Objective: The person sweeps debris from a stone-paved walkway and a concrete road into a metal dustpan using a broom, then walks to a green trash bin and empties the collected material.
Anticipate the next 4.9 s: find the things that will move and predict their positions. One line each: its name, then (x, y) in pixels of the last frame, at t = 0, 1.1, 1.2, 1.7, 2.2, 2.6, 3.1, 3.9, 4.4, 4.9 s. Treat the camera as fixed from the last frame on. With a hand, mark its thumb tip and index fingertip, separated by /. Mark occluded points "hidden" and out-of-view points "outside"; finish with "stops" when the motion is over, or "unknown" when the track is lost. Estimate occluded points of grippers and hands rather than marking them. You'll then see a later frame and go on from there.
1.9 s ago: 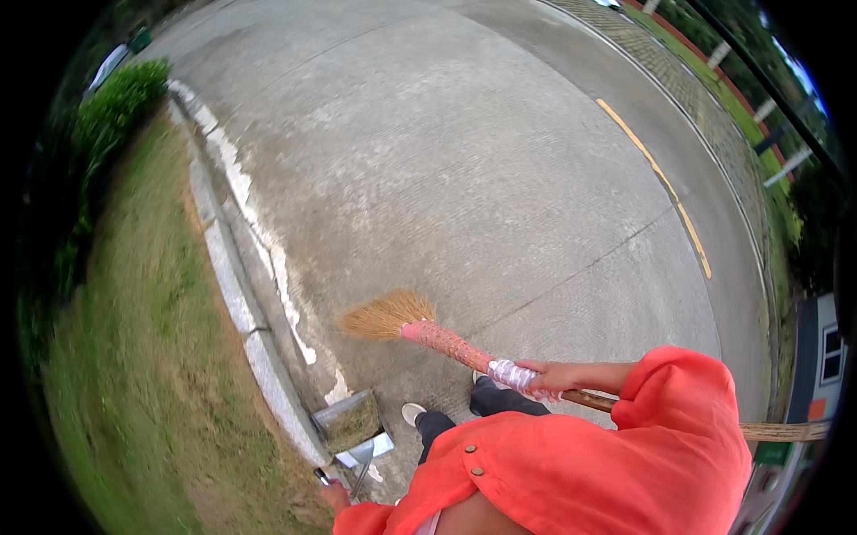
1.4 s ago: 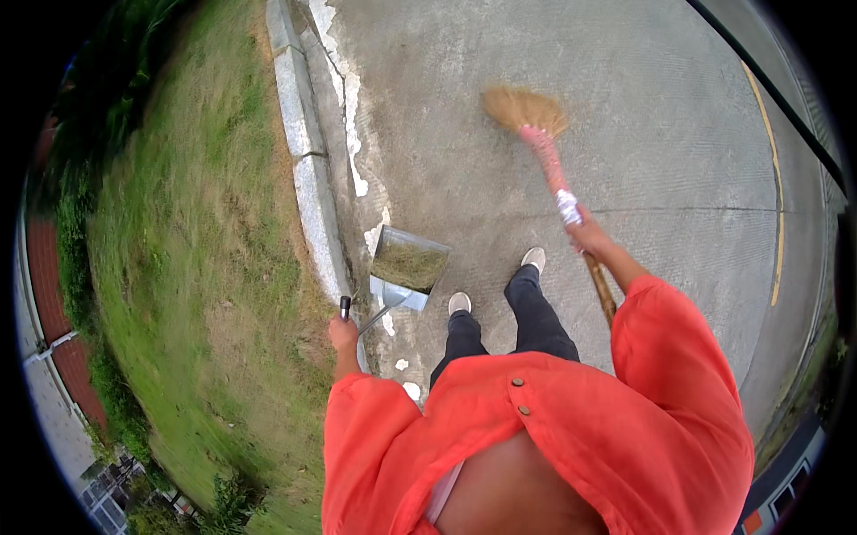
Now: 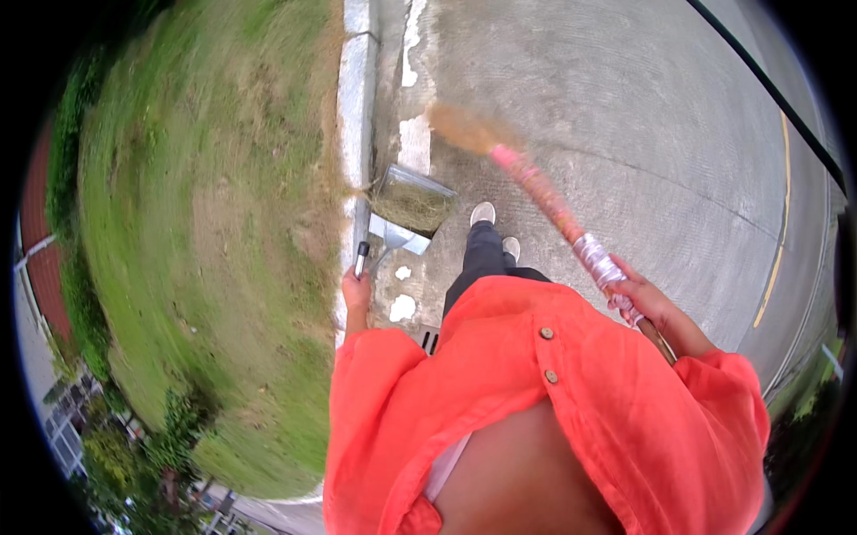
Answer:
straw broom with pink-wrapped wooden handle: (562, 222) (465, 248) (445, 300) (546, 402) (654, 417) (680, 440) (663, 476) (657, 504) (665, 510) (659, 519)
long-handled metal dustpan: (408, 211) (383, 315) (379, 320) (406, 325) (507, 302) (662, 339) (730, 399) (703, 464) (700, 478) (692, 487)
left hand: (365, 271)/(361, 270) (354, 348)/(351, 348) (355, 346)/(351, 346) (365, 336)/(361, 337) (505, 316)/(496, 318) (679, 323)/(671, 322) (749, 389)/(745, 387) (730, 458)/(729, 456) (719, 475)/(717, 474) (710, 487)/(709, 485)
right hand: (615, 287)/(611, 262) (469, 289)/(478, 261) (463, 337)/(466, 307) (548, 433)/(560, 405) (622, 447)/(627, 433) (658, 455)/(658, 449) (654, 477)/(653, 474) (655, 505)/(654, 502) (661, 511)/(661, 509) (659, 518)/(659, 516)

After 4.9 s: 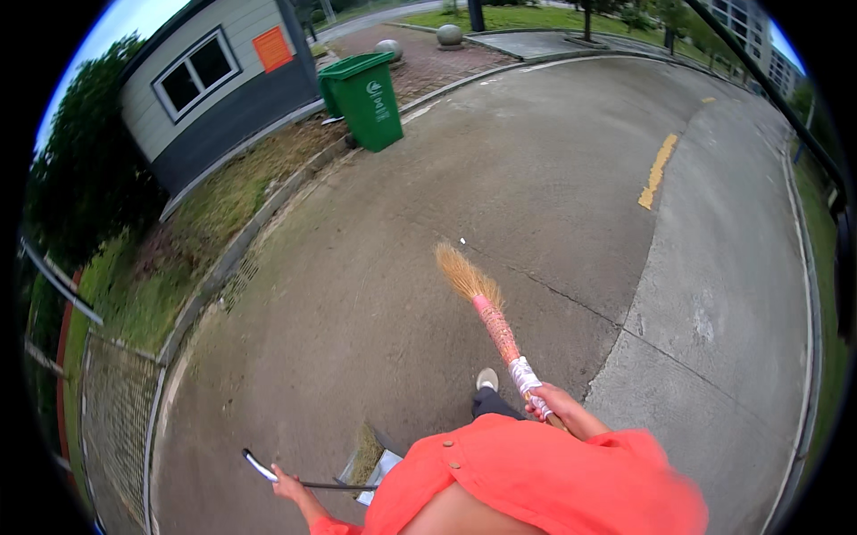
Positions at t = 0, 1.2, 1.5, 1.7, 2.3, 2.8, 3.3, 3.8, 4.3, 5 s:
straw broom with pink-wrapped wooden handle: (505, 342) (425, 120) (424, 99) (426, 103) (425, 98) (424, 112) (433, 126) (451, 157) (407, 244) (317, 454)
long-handled metal dustpan: (372, 468) (316, 97) (324, 58) (334, 43) (359, 56) (359, 59) (405, 83) (467, 124) (510, 196) (477, 461)
left hand: (271, 463)/(284, 474) (276, 59)/(275, 64) (303, 17)/(300, 23) (332, 7)/(329, 12) (395, 81)/(395, 81) (376, 101)/(375, 102) (407, 107)/(405, 107) (463, 124)/(461, 122) (544, 200)/(543, 201) (548, 470)/(547, 469)
right hand: (530, 388)/(528, 389) (430, 129)/(431, 133) (425, 108)/(426, 112) (422, 113)/(424, 117) (406, 104)/(409, 109) (401, 116)/(402, 120) (406, 130)/(410, 137) (422, 152)/(425, 161) (399, 215)/(399, 224) (322, 410)/(325, 415)

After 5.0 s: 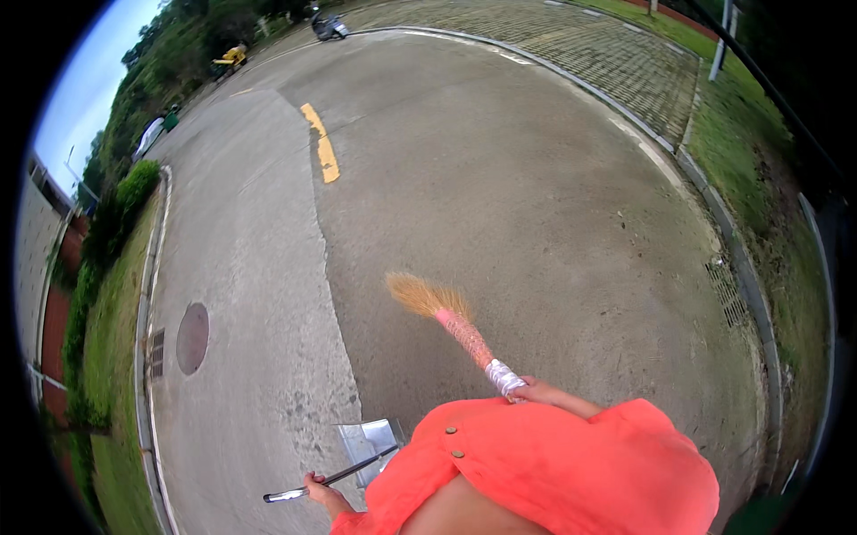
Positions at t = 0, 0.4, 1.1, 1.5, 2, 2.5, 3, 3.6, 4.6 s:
straw broom with pink-wrapped wooden handle: (477, 348) (458, 202) (410, 73) (418, 36) (443, 14) (470, 12) (474, 6) (482, 2) outside
long-handled metal dustpan: (371, 448) (353, 295) (377, 106) (413, 52) (431, 26) (448, 28) (456, 20) (463, 12) (504, 1)
left hand: (308, 475)/(311, 474) (272, 310)/(276, 314) (359, 94)/(361, 97) (404, 50)/(401, 50) (431, 22)/(433, 19) outside outside outside outside
right hand: (511, 394)/(512, 383) (467, 233)/(473, 234) (418, 81)/(415, 87) (427, 41)/(420, 47) (446, 18)/(442, 22) (469, 14)/(468, 18) (472, 8)/(472, 11) (481, 2)/(480, 5) outside

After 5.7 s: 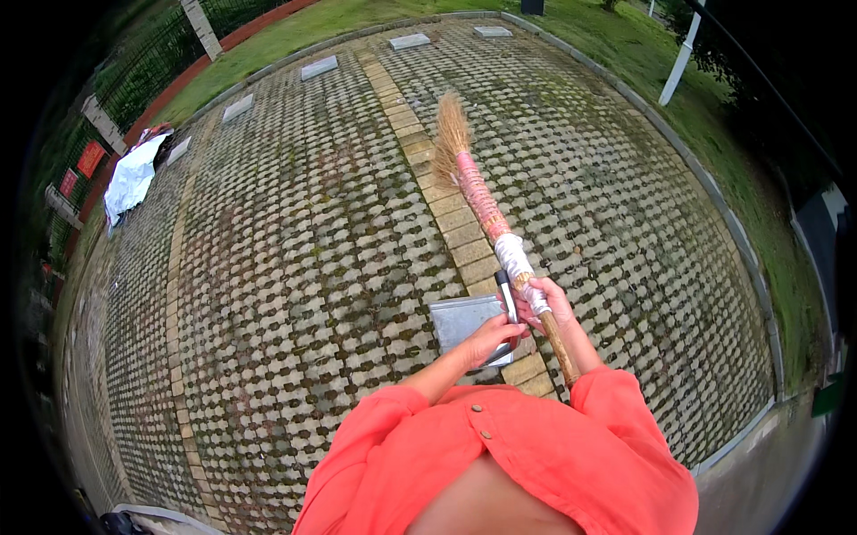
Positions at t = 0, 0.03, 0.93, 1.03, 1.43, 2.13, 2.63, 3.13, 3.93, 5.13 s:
straw broom with pink-wrapped wooden handle: (502, 237) (493, 223) (480, 102) (468, 90) (421, 51) (376, 36) (350, 41) (336, 31) (302, 36) (269, 41)
long-handled metal dustpan: (470, 329) (461, 317) (355, 168) (353, 158) (353, 119) (337, 66) (320, 73) (320, 79) (306, 76) (261, 66)
left hand: (521, 325)/(525, 322) (513, 310)/(518, 312) (325, 158)/(326, 161) (320, 146)/(322, 149) (319, 108)/(320, 111) (318, 63)/(319, 64) (313, 67)/(312, 70) (309, 68)/(308, 71) (290, 63)/(291, 64) (244, 60)/(243, 61)
right hand: (535, 279)/(512, 281) (524, 265)/(502, 269) (489, 113)/(488, 117) (477, 99)/(477, 104) (431, 53)/(432, 58) (385, 34)/(388, 36) (357, 38)/(356, 39) (349, 19)/(346, 24) (307, 33)/(309, 35) (275, 38)/(275, 40)

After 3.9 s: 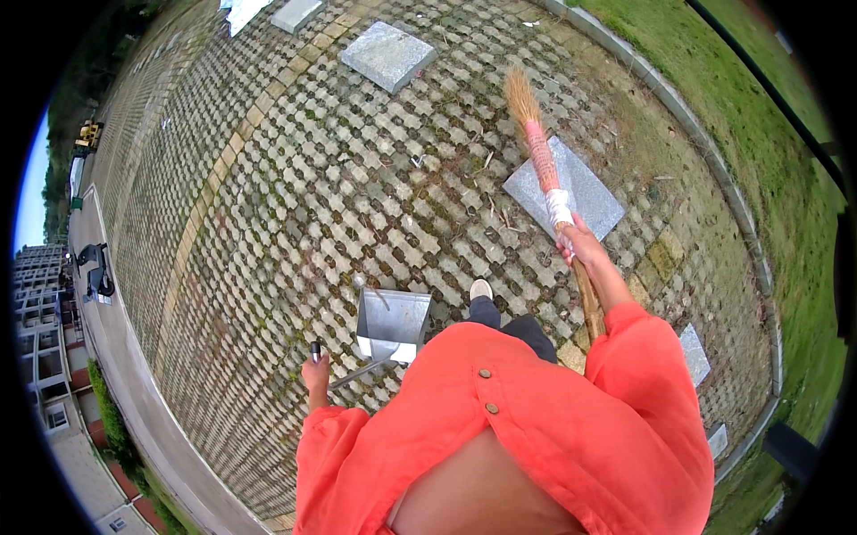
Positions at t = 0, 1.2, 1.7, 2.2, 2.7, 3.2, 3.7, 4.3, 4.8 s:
straw broom with pink-wrapped wooden handle: (552, 190) outside (592, 17) outside outside (601, 10) (700, 99) (696, 102) (735, 139)
long-handled metal dustpan: (392, 325) (433, 60) (445, 31) (441, 12) (451, 3) outside (577, 29) (623, 80) (629, 92)
left hand: (326, 355)/(322, 362) (374, 1)/(365, 6) outside outside outside outside outside (652, 30)/(646, 27) (675, 49)/(668, 46)
right hand: (563, 227)/(571, 213) outside (603, 27)/(596, 30) outside outside/(570, 4) (597, 2)/(599, 22) (688, 90)/(694, 108) (694, 88)/(687, 103) (727, 115)/(723, 135)

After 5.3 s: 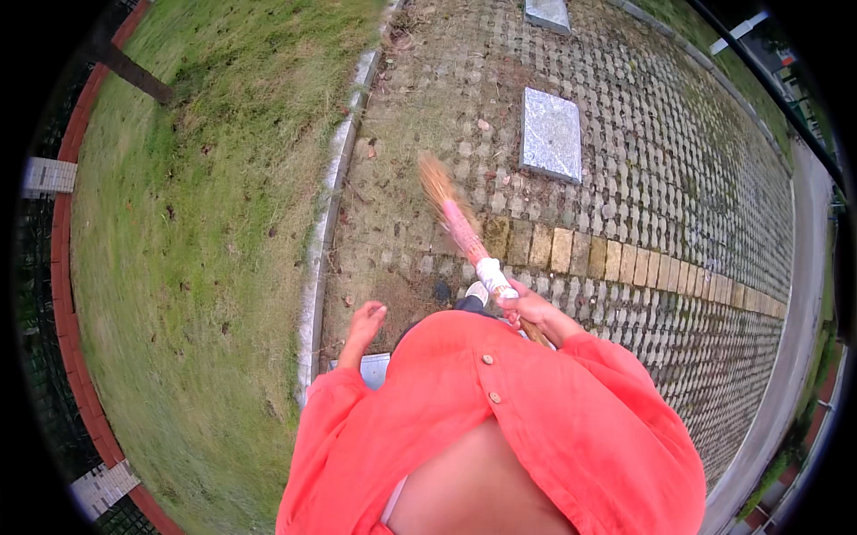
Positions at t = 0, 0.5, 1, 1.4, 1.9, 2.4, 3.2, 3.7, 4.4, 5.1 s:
straw broom with pink-wrapped wooden handle: (479, 257) (564, 109) outside outside (541, 36) (544, 99) (505, 53) (523, 48) (607, 87) (556, 195)
left hand: (384, 308)/(383, 306) (537, 68)/(531, 53) outside unknown
right hand: (498, 303)/(501, 285) (587, 121)/(584, 115) (470, 34)/(456, 22) outside (515, 85)/(513, 83) (550, 163)/(547, 163) (557, 97)/(555, 95) (514, 93)/(510, 96) (578, 121)/(577, 123) (513, 217)/(507, 218)

